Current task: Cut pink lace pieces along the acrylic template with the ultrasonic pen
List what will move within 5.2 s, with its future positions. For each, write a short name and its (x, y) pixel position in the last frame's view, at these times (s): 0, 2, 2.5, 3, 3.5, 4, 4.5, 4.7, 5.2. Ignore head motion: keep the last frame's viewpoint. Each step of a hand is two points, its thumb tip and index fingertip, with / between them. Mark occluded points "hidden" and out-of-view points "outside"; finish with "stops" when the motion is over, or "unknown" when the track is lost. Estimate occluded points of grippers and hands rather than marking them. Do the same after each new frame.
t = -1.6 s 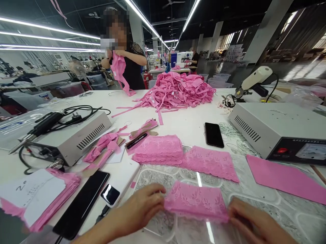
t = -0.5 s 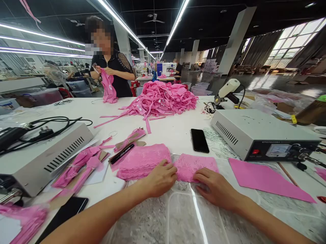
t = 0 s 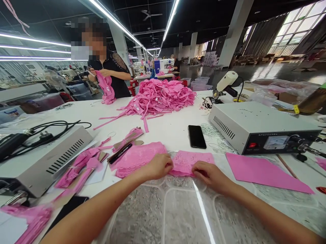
sheer pink lace piece: (193, 163) hidden hidden (191, 173) (192, 182) (183, 217) (183, 217) (184, 216) (181, 214)
sheer pink lace piece: (193, 163) hidden hidden (192, 171) (192, 181) (183, 217) (184, 216) (185, 215) (184, 212)

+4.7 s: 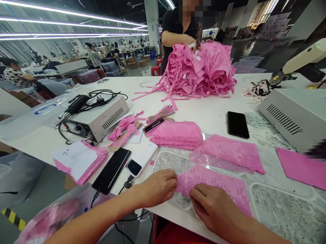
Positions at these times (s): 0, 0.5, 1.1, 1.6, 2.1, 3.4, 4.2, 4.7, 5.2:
sheer pink lace piece: (214, 184) (210, 184) (218, 187) (218, 186) (217, 186) (222, 176) (232, 189) stops
sheer pink lace piece: (214, 184) (211, 183) (220, 186) (218, 184) (217, 185) outside outside stops
plain pink fabric piece: (305, 167) (305, 167) (305, 167) (305, 167) (305, 167) (305, 167) (305, 167) (305, 166) (298, 166)
left hand: (175, 187)/(173, 192) (176, 192)/(173, 193) (176, 179)/(178, 184) (174, 189)/(174, 193) (174, 183)/(174, 190) (251, 224)/(269, 219) (230, 157)/(235, 160) (291, 171)/(289, 163) (291, 173)/(290, 165)
right hand: (197, 196)/(193, 205) (194, 195)/(191, 203) (181, 183)/(188, 190) (186, 186)/(187, 192) (180, 189)/(181, 192) outside outside (307, 169)/(311, 174) (304, 168)/(305, 164)

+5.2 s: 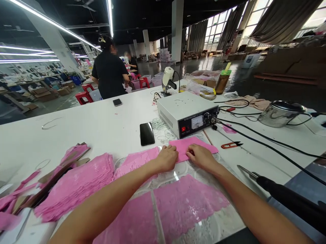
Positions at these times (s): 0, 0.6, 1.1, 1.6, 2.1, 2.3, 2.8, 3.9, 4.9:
plain pink fabric piece: (191, 147) (188, 148) (188, 188) (191, 200) (191, 200) (192, 193) (192, 196) (139, 229) (134, 230)
plain pink fabric piece: (191, 147) (190, 149) (185, 194) (186, 208) (188, 209) (193, 203) (184, 222) (160, 225) (160, 225)
left hand: (180, 162)/(179, 156) (181, 156)/(180, 151) (165, 209)/(165, 217) (164, 230)/(164, 237) (167, 224)/(165, 235) (166, 222)/(164, 231) (161, 223)/(160, 232) (109, 238)/(111, 237) outside/(105, 226)
right hand: (185, 154)/(186, 149) (187, 156)/(186, 153) (207, 191)/(202, 194) (212, 210)/(203, 209) (208, 216)/(197, 210) (185, 223)/(178, 214) (214, 198)/(202, 193) (138, 214)/(130, 219) (154, 236)/(150, 243)

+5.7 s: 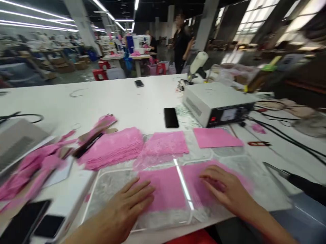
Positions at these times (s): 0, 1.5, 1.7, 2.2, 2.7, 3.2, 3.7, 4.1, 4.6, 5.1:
plain pink fabric piece: (164, 188) (161, 172) stops
plain pink fabric piece: (211, 182) (230, 176) (227, 176) (224, 179) (219, 178) stops
black ultrasonic pen: (305, 190) (305, 190) (305, 190) (305, 190) (305, 190) (305, 190) (305, 190) (305, 190) (305, 190) outside
left hand: (136, 207)/(158, 201) (197, 189)/(198, 194) (196, 188)/(198, 195) (201, 196)/(201, 200) (198, 192)/(196, 200) (205, 191)/(214, 190) (215, 192)/(230, 181) (213, 190)/(226, 180) (217, 190)/(230, 180) (237, 198)/(255, 186)
right hand: (207, 180)/(201, 181) (260, 181)/(254, 183) (260, 183)/(254, 185) (261, 189)/(255, 188) (259, 187)/(254, 187) (260, 184)/(253, 185) (261, 183)/(257, 185) (267, 185)/(259, 185) (274, 189)/(266, 188) (314, 194)/outside

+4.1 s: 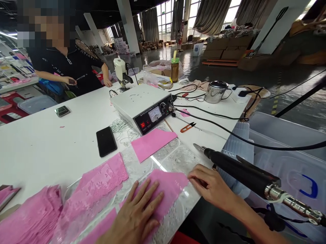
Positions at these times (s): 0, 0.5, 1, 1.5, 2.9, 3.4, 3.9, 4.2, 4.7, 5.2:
black ultrasonic pen: (242, 172) (242, 172) (245, 169) (266, 171) (259, 178) (222, 208) (184, 239) outside outside outside
left hand: (157, 216)/(164, 195) (157, 216)/(165, 194) (175, 210)/(183, 186) (176, 213)/(184, 188) (178, 219)/(184, 190) (149, 230)/(154, 203) (150, 241)/(152, 209) (150, 241)/(153, 209) (149, 240)/(152, 209) outside
right hand: (191, 177)/(187, 181) (194, 179)/(190, 183) (217, 164)/(230, 151) (253, 157)/(251, 151) (247, 173)/(239, 165) unknown

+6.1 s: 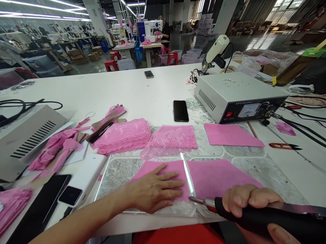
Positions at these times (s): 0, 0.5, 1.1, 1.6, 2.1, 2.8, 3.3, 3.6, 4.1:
black ultrasonic pen: (267, 217) (217, 205) (168, 194) (130, 201) (128, 201) (183, 163) (176, 158) (174, 157) (172, 160)
left hand: (173, 205)/(183, 196) (153, 190)/(166, 187) (116, 195)/(138, 187) (123, 193)/(139, 188) unknown

